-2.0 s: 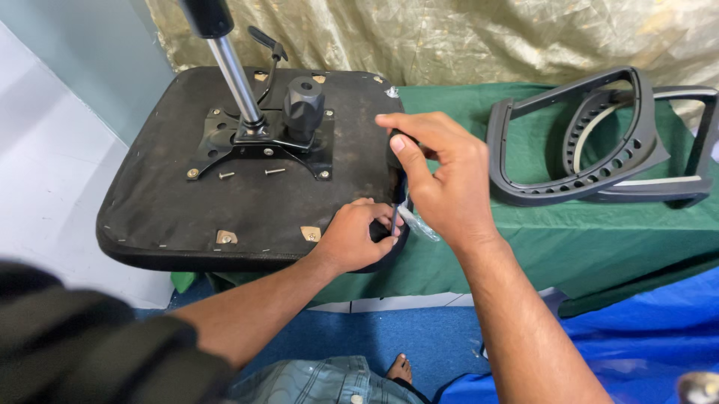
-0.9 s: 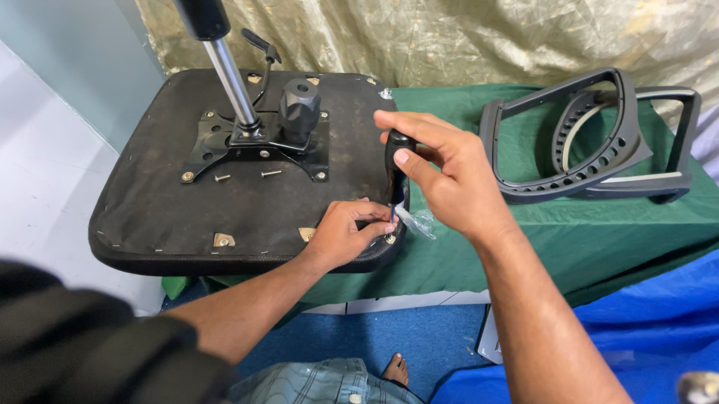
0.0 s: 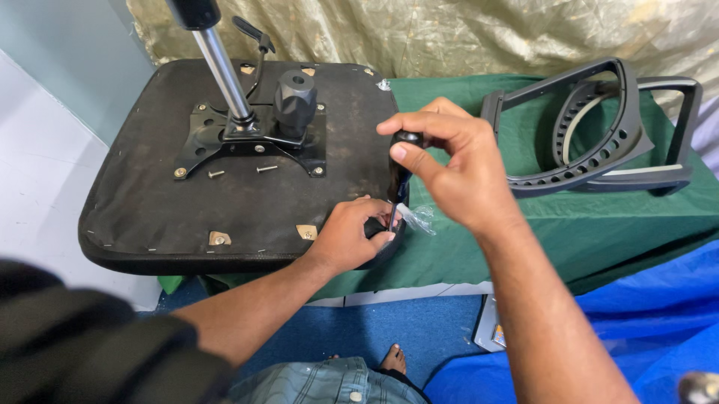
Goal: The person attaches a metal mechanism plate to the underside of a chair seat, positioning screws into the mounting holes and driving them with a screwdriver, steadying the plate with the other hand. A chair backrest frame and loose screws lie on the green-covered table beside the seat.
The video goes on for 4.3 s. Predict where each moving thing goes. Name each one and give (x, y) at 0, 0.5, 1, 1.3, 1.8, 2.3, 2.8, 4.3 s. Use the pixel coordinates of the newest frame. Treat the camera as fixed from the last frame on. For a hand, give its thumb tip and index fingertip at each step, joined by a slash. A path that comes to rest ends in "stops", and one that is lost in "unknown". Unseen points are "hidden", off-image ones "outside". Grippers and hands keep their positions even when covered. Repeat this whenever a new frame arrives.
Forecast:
black-handled screwdriver: (398, 180) (396, 182) (396, 182) (400, 184) (405, 188) (400, 186) (394, 185) (392, 198)
left hand: (391, 233)/(394, 219) (391, 238)/(391, 227) (406, 204)/(402, 193) (411, 199)/(406, 172) (413, 199)/(422, 170) (410, 203)/(417, 187) (420, 195)/(416, 179) (423, 208)/(414, 200)
right hand: (397, 154)/(384, 128) (397, 161)/(379, 120) (396, 166)/(386, 127) (392, 175)/(389, 132) (396, 179)/(393, 131) (391, 181)/(383, 135) (380, 170)/(388, 126) (383, 182)/(373, 159)

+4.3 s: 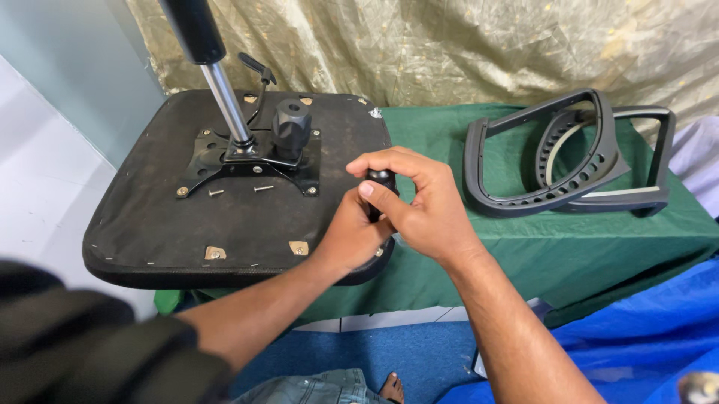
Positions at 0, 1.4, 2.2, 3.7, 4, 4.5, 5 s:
black-handled screwdriver: (376, 205) (376, 195) (379, 191) (382, 200) stops
left hand: (408, 217)/(399, 210) (409, 200)/(402, 193) (406, 205)/(395, 176) (409, 226)/(398, 192) (408, 220)/(391, 187) (410, 210)/(404, 194) (415, 214)/(405, 181)
right hand: (364, 188)/(355, 168) (368, 175)/(362, 140) (367, 165)/(373, 131) (366, 170)/(371, 149) (381, 170)/(377, 141) (372, 173)/(363, 150) (369, 169)/(370, 148)

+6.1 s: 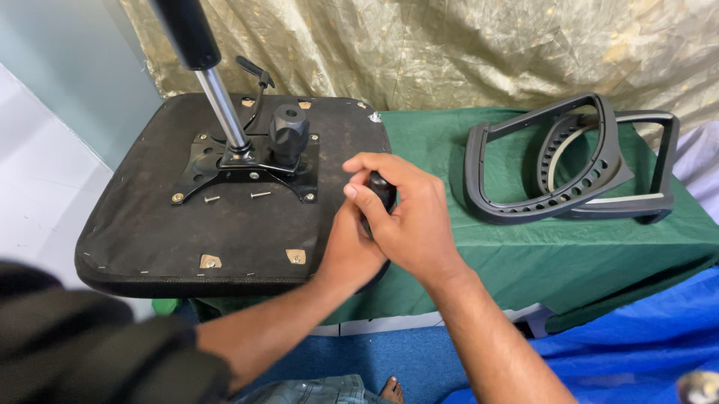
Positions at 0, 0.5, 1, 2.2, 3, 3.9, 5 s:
left hand: (404, 218)/(386, 174) (404, 229)/(396, 204) (397, 225)/(384, 203) (402, 216)/(400, 215) (410, 222)/(398, 206) (415, 225)/(399, 184) (409, 215)/(403, 207)
right hand: (353, 187)/(354, 166) (347, 208)/(338, 179) (346, 220)/(328, 188) (357, 190)/(354, 159) (368, 184)/(373, 150) (374, 174)/(386, 145) (380, 181)/(369, 149)

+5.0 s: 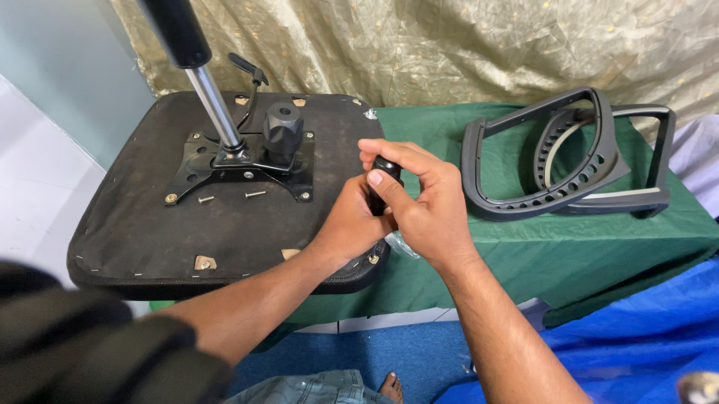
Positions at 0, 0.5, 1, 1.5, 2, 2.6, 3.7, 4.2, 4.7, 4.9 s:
left hand: (405, 212)/(399, 204) (414, 216)/(409, 187) (385, 248)/(378, 232) (374, 259)/(375, 248) (375, 257)/(376, 248) (375, 258)/(377, 248) (376, 256)/(376, 249) (375, 254)/(378, 245) stops
right hand: (375, 178)/(364, 145) (369, 171)/(370, 142) (372, 172)/(379, 149) (371, 176)/(368, 145) (374, 181)/(355, 139) (373, 178)/(358, 143) (368, 171)/(365, 137) (380, 178)/(385, 152) (403, 181)/(384, 159) (385, 178)/(384, 157)

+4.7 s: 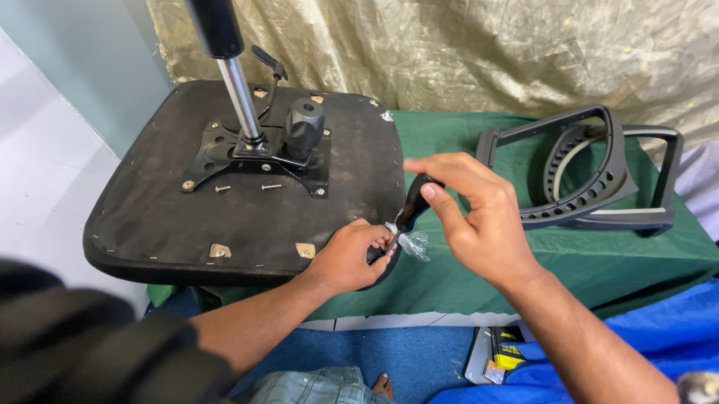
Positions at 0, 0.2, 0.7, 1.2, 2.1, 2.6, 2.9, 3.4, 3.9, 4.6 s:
right hand: (429, 189)/(412, 166) (410, 185)/(411, 164) (410, 194)/(402, 162) (431, 177)/(419, 143) (401, 180)/(410, 153) (407, 180)/(403, 149) (414, 173)/(420, 140) (405, 174)/(422, 148) (422, 180)/(415, 145) (406, 174)/(405, 138)

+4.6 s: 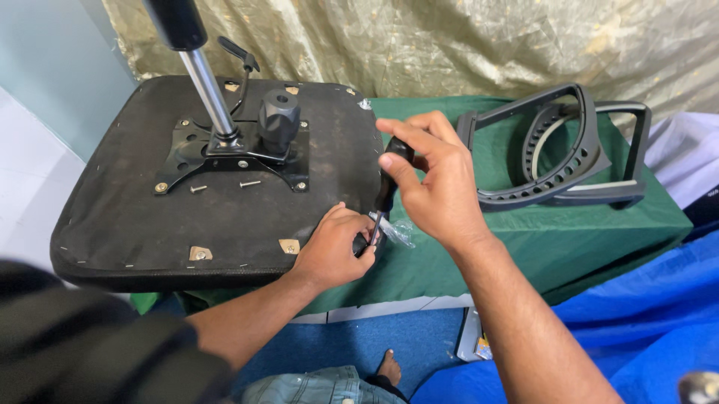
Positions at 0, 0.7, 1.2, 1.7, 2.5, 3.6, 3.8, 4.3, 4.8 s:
right hand: (382, 159)/(378, 122) (378, 165)/(373, 139) (390, 160)/(372, 129) (400, 157)/(389, 127) (377, 171)/(353, 137) (391, 147)/(385, 121) (379, 158)/(360, 128) (384, 160)/(375, 123) (381, 153)/(393, 128)

